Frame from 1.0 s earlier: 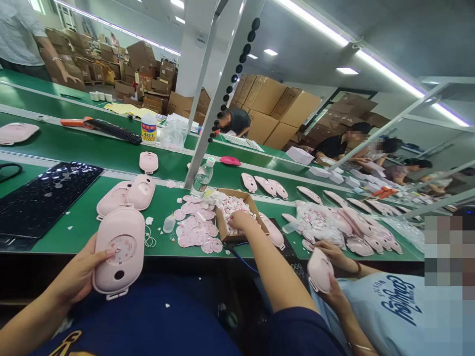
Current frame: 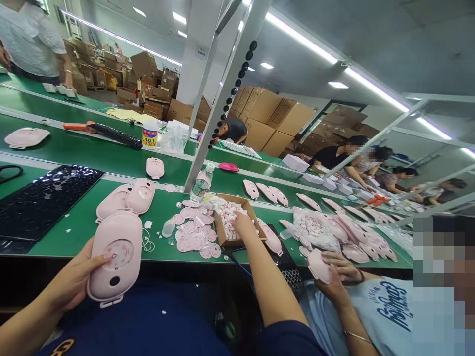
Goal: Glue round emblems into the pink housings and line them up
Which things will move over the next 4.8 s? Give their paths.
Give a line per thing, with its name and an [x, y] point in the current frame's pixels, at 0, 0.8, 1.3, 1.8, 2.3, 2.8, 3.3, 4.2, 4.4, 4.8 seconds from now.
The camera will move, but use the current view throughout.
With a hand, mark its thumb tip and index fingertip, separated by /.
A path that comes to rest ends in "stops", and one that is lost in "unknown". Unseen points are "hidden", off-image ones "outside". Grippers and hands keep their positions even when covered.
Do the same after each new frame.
pink oval housing: [115, 257] [122, 255] [137, 264] [138, 263] [140, 260] [144, 253] [149, 250] [150, 250] stops
small white cat emblem: hidden [232, 214] [140, 254] [139, 259] [140, 264] [144, 266] [147, 269] [149, 261] stops
left hand: [122, 250]/[115, 233] [128, 249]/[122, 231] [139, 254]/[141, 236] [136, 254]/[142, 237] [138, 263]/[142, 234] [139, 270]/[141, 232] [138, 281]/[142, 233] [145, 265]/[137, 227] [146, 262]/[140, 226] [153, 263]/[145, 228]
right hand: [288, 265]/[286, 259] [245, 230]/[243, 225] [150, 258]/[138, 263] [145, 287]/[135, 271] [154, 284]/[142, 275] [155, 283]/[144, 270] [156, 282]/[144, 275] [154, 262]/[164, 234] [154, 263]/[164, 235] [156, 264]/[169, 236]

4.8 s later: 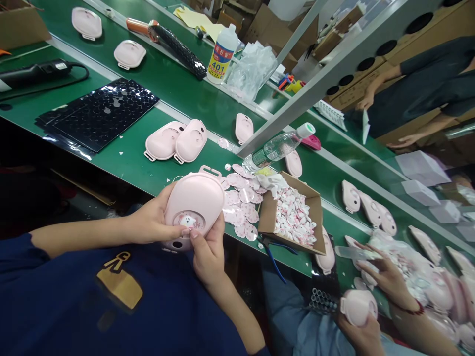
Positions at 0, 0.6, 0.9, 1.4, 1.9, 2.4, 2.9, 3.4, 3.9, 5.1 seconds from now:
pink oval housing: [193, 209] [196, 203] [197, 204] [196, 205] [190, 210] [189, 211] [191, 212] [194, 212] [197, 210] [201, 51]
small white cat emblem: [189, 222] [187, 221] [189, 220] [191, 219] [193, 218] [192, 217] [194, 215] [196, 211] [196, 218] [203, 43]
left hand: [192, 228]/[189, 181] [186, 224]/[193, 183] [187, 225]/[194, 185] [186, 225]/[192, 175] [188, 231]/[192, 178] [183, 231]/[185, 172] unknown
right hand: [194, 230]/[212, 201] [193, 241]/[187, 224] [193, 241]/[187, 225] [196, 242]/[187, 224] [198, 236]/[189, 220] [203, 239]/[191, 225] unknown

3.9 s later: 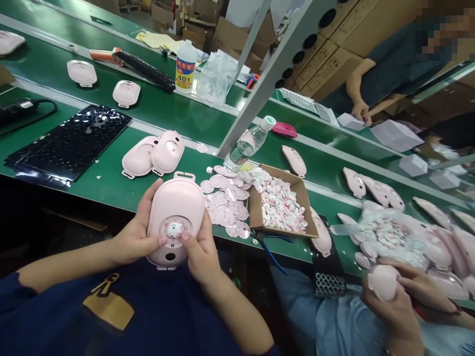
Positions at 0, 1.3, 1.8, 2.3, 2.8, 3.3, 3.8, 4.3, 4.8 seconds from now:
pink oval housing: [175, 221] [138, 76] [191, 111] [218, 130] stops
pink oval housing: [126, 93] [126, 93] [126, 93] [149, 98] [123, 115] [64, 152] [127, 200] [123, 199] [141, 207]
small white cat emblem: [174, 229] [138, 71] [192, 107] [201, 125] stops
round pink patterned disc: hidden hidden hidden hidden hidden hidden [213, 216] [215, 215] [159, 217]
left hand: [169, 235]/[158, 180] [153, 98]/[153, 98] [186, 106]/[184, 104] [150, 92]/[147, 91] [116, 129]/[116, 117] [20, 130]/[50, 134] [110, 184]/[117, 167] [117, 186]/[119, 173] [139, 200]/[137, 178]
right hand: [180, 231]/[194, 199] [222, 226]/[228, 214] unknown

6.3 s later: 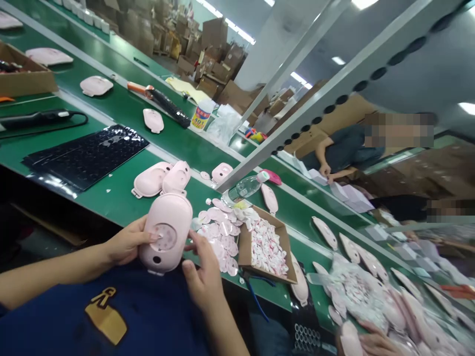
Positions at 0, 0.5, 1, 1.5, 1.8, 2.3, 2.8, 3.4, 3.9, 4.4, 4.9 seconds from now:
pink oval housing: [165, 232] [141, 184] [145, 186] [145, 188] [146, 187] [155, 193] [157, 221] [161, 234] [162, 232] [164, 225] [165, 218]
round pink patterned disc: [163, 237] [143, 183] [147, 185] [147, 187] [147, 187] [160, 203] hidden hidden hidden hidden [171, 241]
round pink patterned disc: [205, 175] [204, 173] [202, 185] stops
small translucent glue squeeze bottle: [195, 224] [195, 224] [195, 224] [195, 224] [195, 224] [196, 228] [199, 266] [198, 277] stops
left hand: [162, 235]/[164, 219] [148, 185]/[144, 171] [149, 182]/[147, 169] [147, 186]/[143, 179] [147, 187]/[142, 180] [154, 203]/[148, 188] [157, 238]/[158, 216] [161, 248]/[159, 214] [162, 250]/[158, 222] unknown
right hand: [187, 261]/[192, 231] [199, 178]/[202, 171] [201, 186]/[205, 181] [203, 175]/[207, 170] [216, 203]/[211, 197] [192, 232]/[196, 222] [197, 280]/[197, 249] [196, 283]/[198, 250] [197, 281]/[198, 249] [198, 283]/[200, 252] [198, 282]/[198, 253]

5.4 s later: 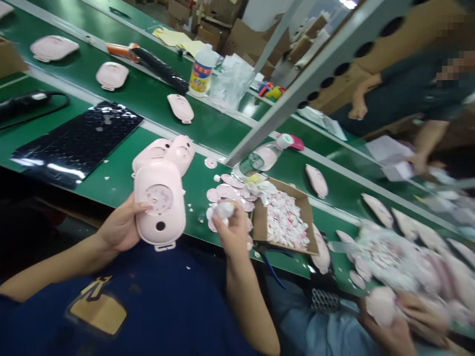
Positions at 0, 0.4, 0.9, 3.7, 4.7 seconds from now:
pink oval housing: [159, 204] [153, 194] [160, 199] [161, 221] [180, 239]
round pink patterned disc: [158, 200] [152, 191] [160, 196] [165, 217] [187, 238]
small translucent glue squeeze bottle: [224, 210] [198, 192] [197, 192] [197, 192] hidden
small white cat emblem: hidden hidden hidden [286, 213] [181, 241]
left hand: [158, 200]/[158, 177] [154, 192]/[151, 170] [159, 195]/[158, 176] [164, 215]/[164, 195] [178, 245]/[189, 210]
right hand: [213, 214]/[220, 201] [194, 198]/[204, 181] [211, 192]/[213, 190] [283, 215]/[280, 206] [189, 265]/[174, 248]

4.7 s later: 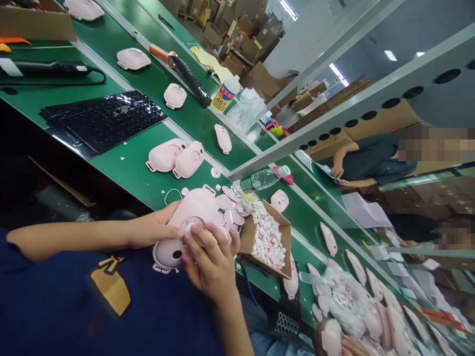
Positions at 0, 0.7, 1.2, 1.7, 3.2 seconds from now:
right hand: [187, 253]/[182, 232] [192, 237]/[224, 211] [186, 240]/[225, 219] [184, 243]/[226, 221] [188, 237]/[222, 214]

